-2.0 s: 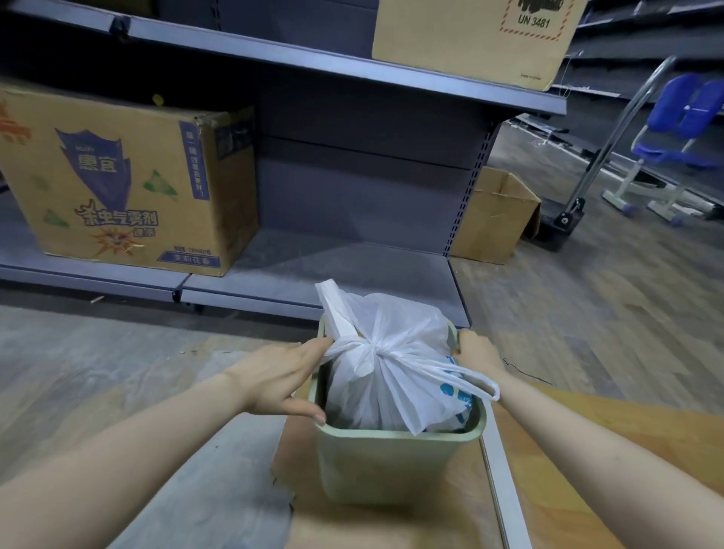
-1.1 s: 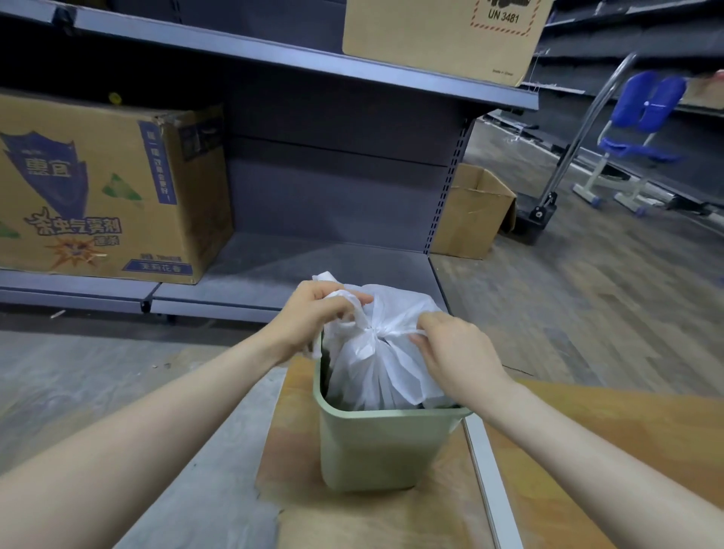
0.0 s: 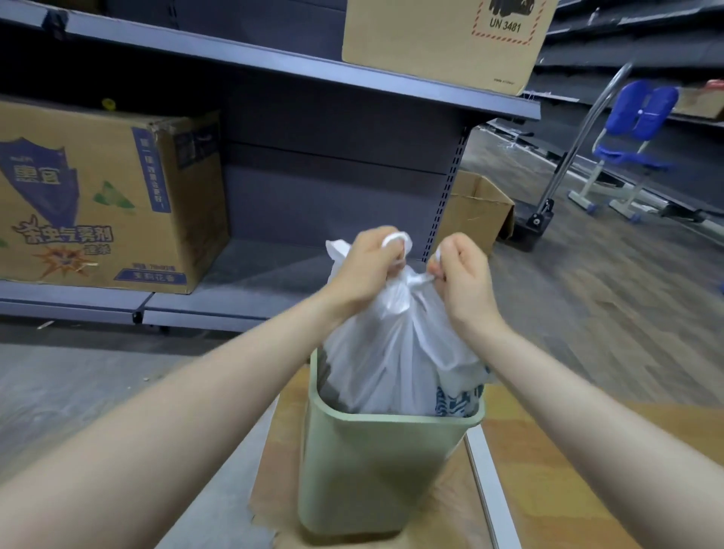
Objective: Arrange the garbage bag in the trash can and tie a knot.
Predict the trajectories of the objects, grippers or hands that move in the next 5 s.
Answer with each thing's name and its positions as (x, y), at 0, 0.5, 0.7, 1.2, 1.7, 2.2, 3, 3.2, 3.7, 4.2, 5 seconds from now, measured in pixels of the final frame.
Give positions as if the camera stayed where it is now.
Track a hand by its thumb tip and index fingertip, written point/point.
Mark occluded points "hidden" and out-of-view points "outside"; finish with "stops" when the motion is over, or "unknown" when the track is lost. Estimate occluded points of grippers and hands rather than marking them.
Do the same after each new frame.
white plastic garbage bag with blue print: (398, 342) (386, 365) (369, 384) (349, 388) (349, 392) (347, 392) (336, 418) (349, 414) (340, 424) (352, 426) (309, 408)
light green trash can: (382, 439) (334, 496) stops
left hand: (401, 252)/(393, 259) (345, 260)/(339, 252) (346, 263)/(341, 267) (375, 309)/(374, 282) (358, 297)/(361, 303) (340, 288)/(342, 299) (332, 389)/(347, 355) (356, 389)/(357, 378) (324, 352)/(322, 332) (345, 390)/(362, 394) (282, 285)/(292, 297)
right hand: (440, 239)/(444, 266) (413, 262)/(417, 279) (405, 263)/(412, 291) (390, 289)/(375, 293) (377, 304)/(367, 305) (376, 310)/(362, 316) (349, 320)/(354, 338) (335, 314)/(363, 329) (343, 315)/(328, 318) (321, 304)/(327, 334) (299, 300)/(294, 309)

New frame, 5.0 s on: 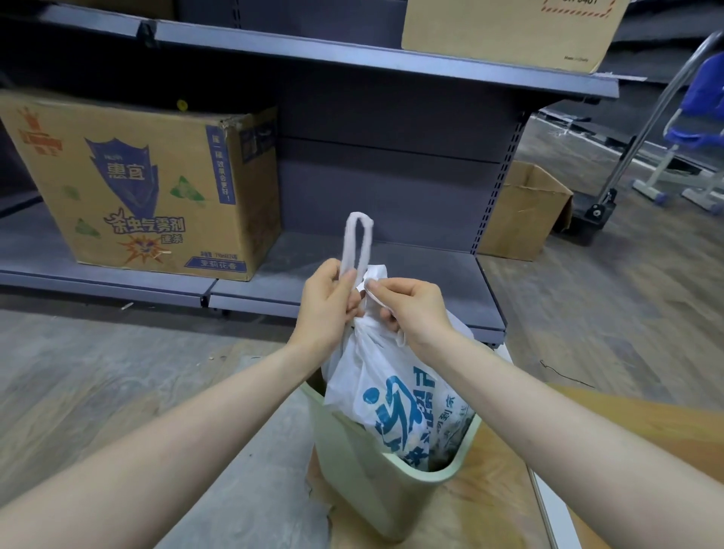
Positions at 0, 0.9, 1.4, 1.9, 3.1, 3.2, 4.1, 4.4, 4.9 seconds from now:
left hand: (350, 268)/(360, 280) (354, 299)/(358, 287) (345, 307)/(340, 301) (344, 304)/(342, 290) (352, 293)/(369, 263) (344, 295)/(364, 273) (341, 308)/(345, 311) (335, 314)/(338, 317) (318, 336)/(331, 324)
right hand: (366, 283)/(362, 292) (367, 281)/(358, 282) (347, 285)/(338, 296) (344, 316)/(342, 312) (361, 303)/(371, 310) (362, 299)/(371, 308) (390, 306)/(396, 317) (412, 324)/(414, 330) (413, 363)/(413, 348)

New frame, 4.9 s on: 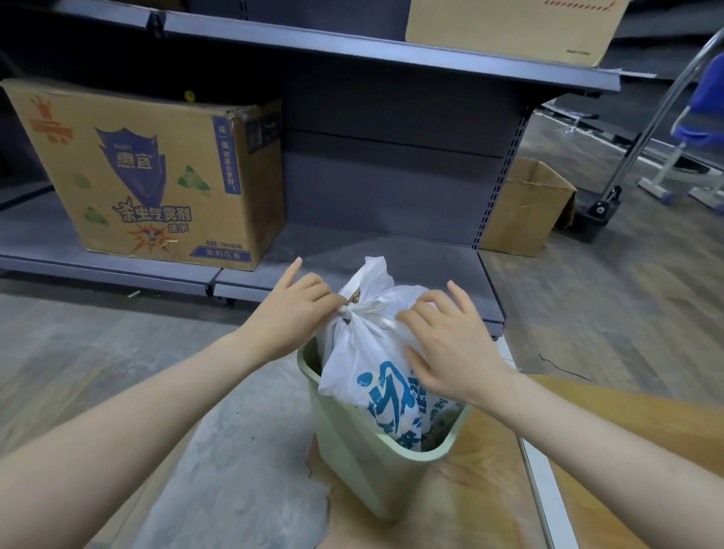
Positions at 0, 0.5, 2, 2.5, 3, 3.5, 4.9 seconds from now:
white plastic garbage bag with blue print: (385, 362) (387, 379) (388, 381) (387, 380) (384, 372) (387, 359) (406, 343)
left hand: (320, 321)/(332, 310) (310, 314)/(322, 318) (319, 340)/(333, 325) (319, 323)/(335, 316) (351, 321)/(347, 311) (332, 319)/(327, 312) (333, 319)/(331, 297)
right hand: (410, 347)/(411, 333) (426, 310)/(411, 332) (409, 348)/(414, 361) (409, 351)/(420, 362) (400, 343)/(409, 329) (405, 340)/(415, 340) (367, 294)/(357, 296)

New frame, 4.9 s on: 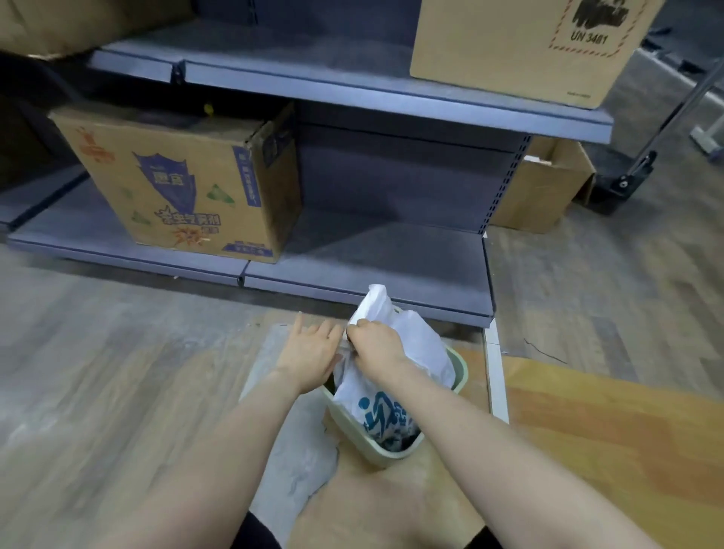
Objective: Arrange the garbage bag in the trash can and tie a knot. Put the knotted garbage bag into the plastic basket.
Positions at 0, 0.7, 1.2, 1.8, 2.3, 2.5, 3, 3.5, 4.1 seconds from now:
white plastic garbage bag with blue print: (390, 374) (406, 343) (417, 246) outside hidden hidden hidden hidden hidden
left hand: (337, 353)/(337, 330) (259, 342)/(253, 332) (162, 204)/(158, 208) unknown
right hand: (363, 336)/(356, 332) (408, 397)/(393, 357) (428, 188)/(393, 190) outside unknown

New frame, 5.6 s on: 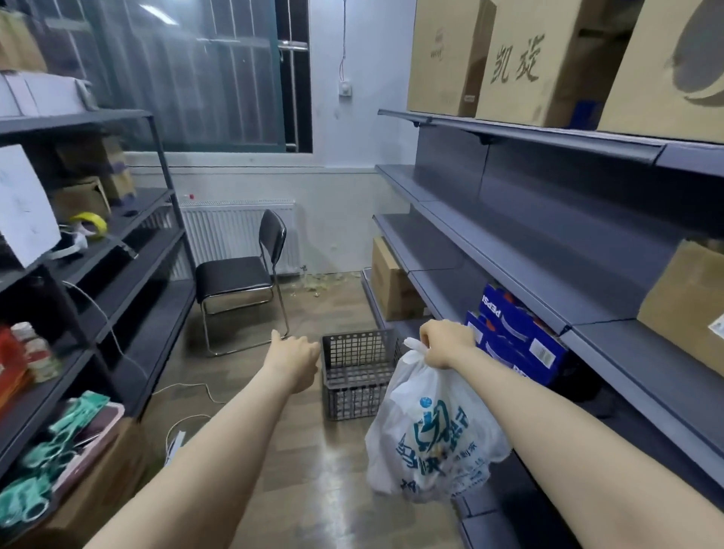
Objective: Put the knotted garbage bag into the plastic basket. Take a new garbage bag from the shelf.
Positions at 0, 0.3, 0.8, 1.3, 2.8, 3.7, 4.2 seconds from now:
white plastic garbage bag with blue print: (432, 428) (400, 344) (384, 290) (369, 287) (381, 348) (391, 344) (391, 344)
left hand: (315, 363)/(309, 350) (315, 318)/(311, 310) (332, 275)/(329, 274) (336, 270)/(338, 270) (360, 324)/(362, 324) (385, 308)/(390, 309) (411, 331)/(417, 334)
right hand: (429, 352)/(425, 348) (404, 302)/(402, 302) (387, 272)/(386, 271) (377, 282)/(377, 282) (386, 352)/(387, 353) (409, 339)/(414, 345) (422, 380)/(426, 391)

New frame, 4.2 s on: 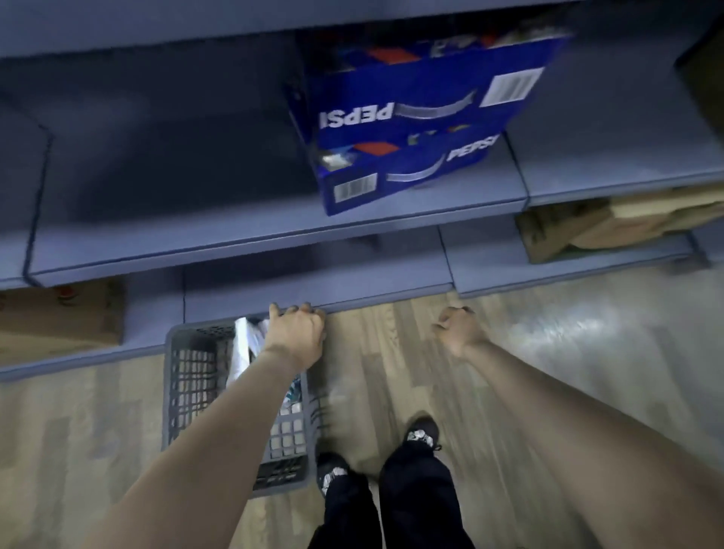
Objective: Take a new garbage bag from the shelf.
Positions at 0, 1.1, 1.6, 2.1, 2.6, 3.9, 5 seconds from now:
left hand: (318, 328)/(313, 315) (717, 295)/(703, 291) outside outside outside outside outside
right hand: (434, 325)/(441, 321) outside outside outside outside outside outside

